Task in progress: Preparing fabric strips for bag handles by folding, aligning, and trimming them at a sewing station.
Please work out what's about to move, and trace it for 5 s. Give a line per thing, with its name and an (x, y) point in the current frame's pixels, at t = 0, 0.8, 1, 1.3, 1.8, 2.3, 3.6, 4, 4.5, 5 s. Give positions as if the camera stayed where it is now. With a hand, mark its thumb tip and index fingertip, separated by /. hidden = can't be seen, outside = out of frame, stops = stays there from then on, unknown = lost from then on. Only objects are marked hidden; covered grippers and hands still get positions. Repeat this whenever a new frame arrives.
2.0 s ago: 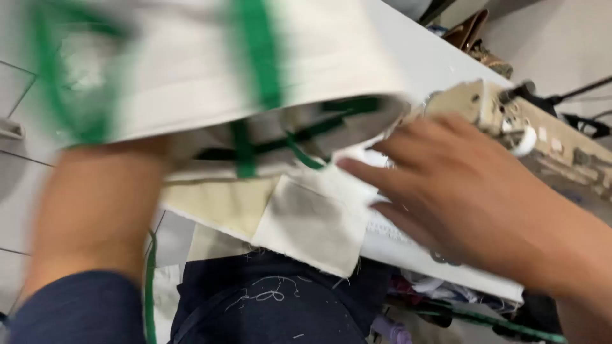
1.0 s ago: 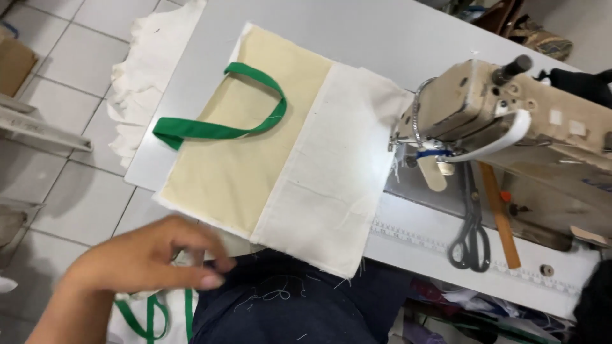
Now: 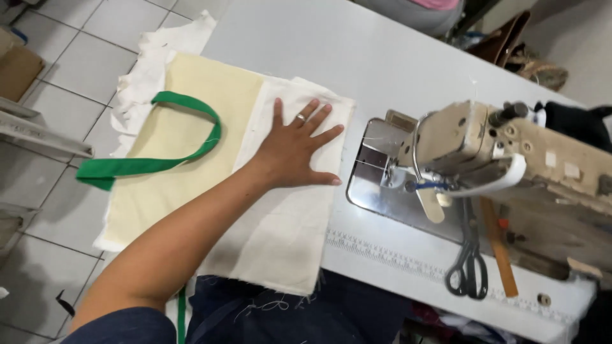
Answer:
beige and white tote bag with green handles: (229, 172) (228, 184) (225, 182) (216, 176) (220, 166) (203, 162) (245, 190) (260, 197) (239, 186) (240, 165)
white fabric strip: hidden hidden hidden hidden hidden hidden (323, 203) (325, 252) (325, 266) (320, 245)
left hand: (341, 182)/(339, 130) (320, 203)/(314, 193) (315, 201)/(310, 197) (290, 206)/(278, 215) (266, 193)/(256, 210) (158, 150)/(178, 137) (284, 205)/(275, 218) (311, 283)/(298, 223) (204, 238)/(234, 212) (192, 173)/(207, 127)
right hand: outside/(491, 328) (338, 188)/(347, 188) (339, 185)/(353, 192) (348, 181)/(358, 196) (339, 193)/(350, 215) (386, 245)/(391, 221) (301, 253)/(301, 251) (313, 281)/(313, 281) (332, 260)/(321, 250) (337, 244)/(347, 243)

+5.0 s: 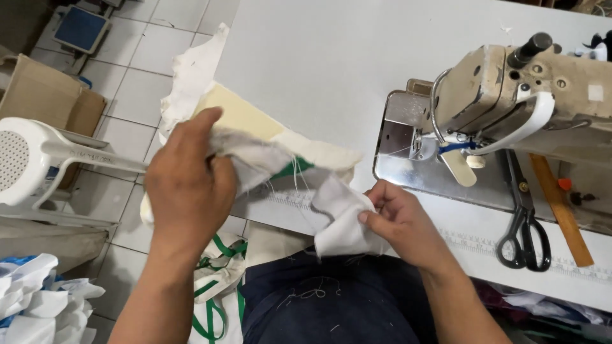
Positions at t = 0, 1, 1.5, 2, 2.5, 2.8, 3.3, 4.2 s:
beige and white tote bag with green handles: (253, 148) (236, 160) (229, 143) (76, 151) (142, 203) (177, 231) stops
white fabric strip: (342, 218) (346, 234) (308, 213) (458, 272) (424, 309) (417, 325) (338, 175) (347, 164)
left hand: (210, 159)/(215, 114) (264, 107)/(240, 128) (275, 115)/(222, 118) (3, 44)/(23, 58) unknown
right hand: (359, 215)/(370, 213) (396, 230)/(395, 242) (306, 183)/(320, 202) (440, 265)/(433, 254) (429, 299)/(432, 303) (399, 336)/(422, 340) (407, 166)/(426, 159) (405, 215)/(410, 205)

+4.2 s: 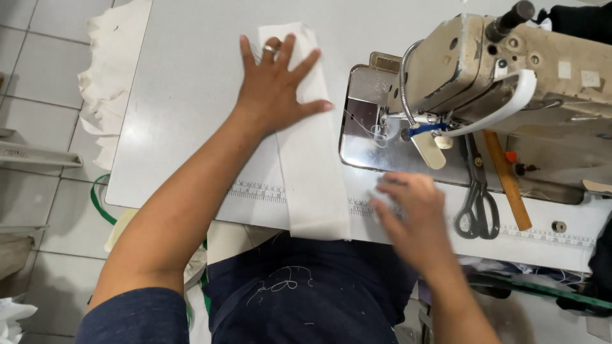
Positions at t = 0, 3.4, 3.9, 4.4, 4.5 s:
white tote bag with green handles: hidden (138, 286) (139, 259) (163, 204) (163, 204)
white fabric strip: (311, 143) (341, 214) (339, 197) (336, 178) (284, 190)
beige fabric strip: (239, 240) (239, 240) (239, 240) (239, 240) (246, 221)
left hand: (334, 104)/(319, 51) (158, 285)/(150, 288) (170, 230)/(157, 232) (231, 274)/(218, 231) (248, 252)/(241, 235)

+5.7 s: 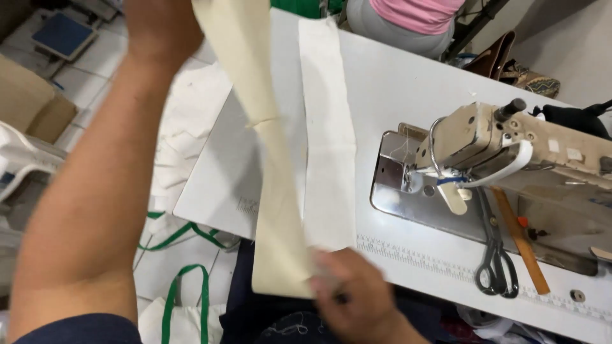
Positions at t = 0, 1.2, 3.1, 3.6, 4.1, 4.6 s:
white fabric strip: (328, 139) (369, 180) hidden (413, 85) (292, 161) (357, 196)
beige fabric strip: (268, 143) (299, 191) hidden (186, 97) (230, 197) (295, 215)
left hand: (200, 19)/(211, 11) (333, 167)/(331, 143) unknown
right hand: (315, 283)/(321, 256) (383, 281)/(389, 244) unknown

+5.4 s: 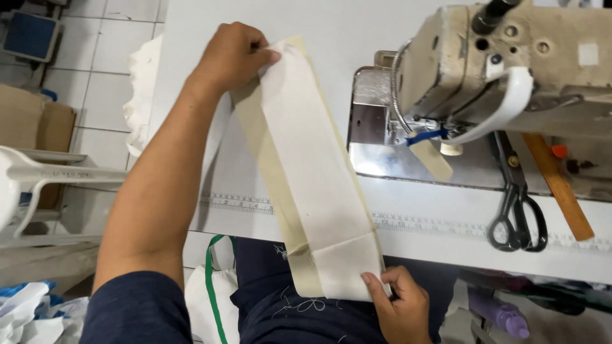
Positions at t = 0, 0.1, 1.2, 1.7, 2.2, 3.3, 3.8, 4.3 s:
white fabric strip: (320, 172) (319, 178) (322, 185) (323, 185) (331, 221) (350, 220) (359, 219) (364, 170)
beige fabric strip: (285, 186) (283, 190) (284, 198) (285, 202) (286, 230) (308, 218) (315, 216) (323, 152)
left hand: (276, 55)/(262, 65) (278, 56)/(262, 67) (314, 83)/(291, 90) (312, 91)/(306, 58) (360, 189)/(367, 147) (381, 188)/(386, 147) (387, 181)/(378, 144) (377, 243)/(384, 212)
right hand: (368, 276)/(380, 290) (368, 277)/(382, 291) (365, 288)/(374, 283) (366, 286)/(369, 270) (390, 255)/(391, 227) (427, 139)/(412, 121) (390, 268)/(392, 265) (381, 261)/(384, 252)

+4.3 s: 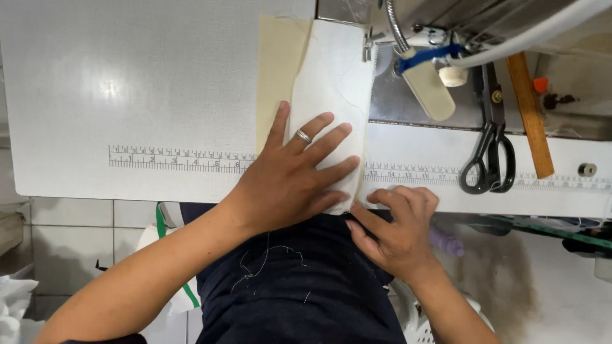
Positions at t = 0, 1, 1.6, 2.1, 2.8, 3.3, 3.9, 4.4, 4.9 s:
white fabric strip: (330, 110) (327, 114) (330, 91) (331, 103) (340, 89) (344, 91) (337, 85) (333, 78) (332, 96)
beige fabric strip: (275, 86) (272, 108) (274, 87) (273, 104) (286, 73) (291, 69) (283, 66) (278, 60) (280, 52)
left hand: (346, 200)/(354, 164) (329, 208)/(330, 214) (350, 198)/(360, 176) (349, 127)/(360, 84) (349, 202)/(347, 200) (346, 200)/(344, 192) (357, 204)/(347, 198) (344, 167)/(355, 131) (344, 131)/(359, 94)
right hand: (349, 218)/(353, 208) (342, 252)/(357, 213) (339, 243)/(358, 217) (354, 196)/(374, 156) (350, 246)/(361, 190) (349, 244)/(360, 188) (347, 242)/(362, 201) (352, 223)/(361, 176) (348, 224)/(357, 164)

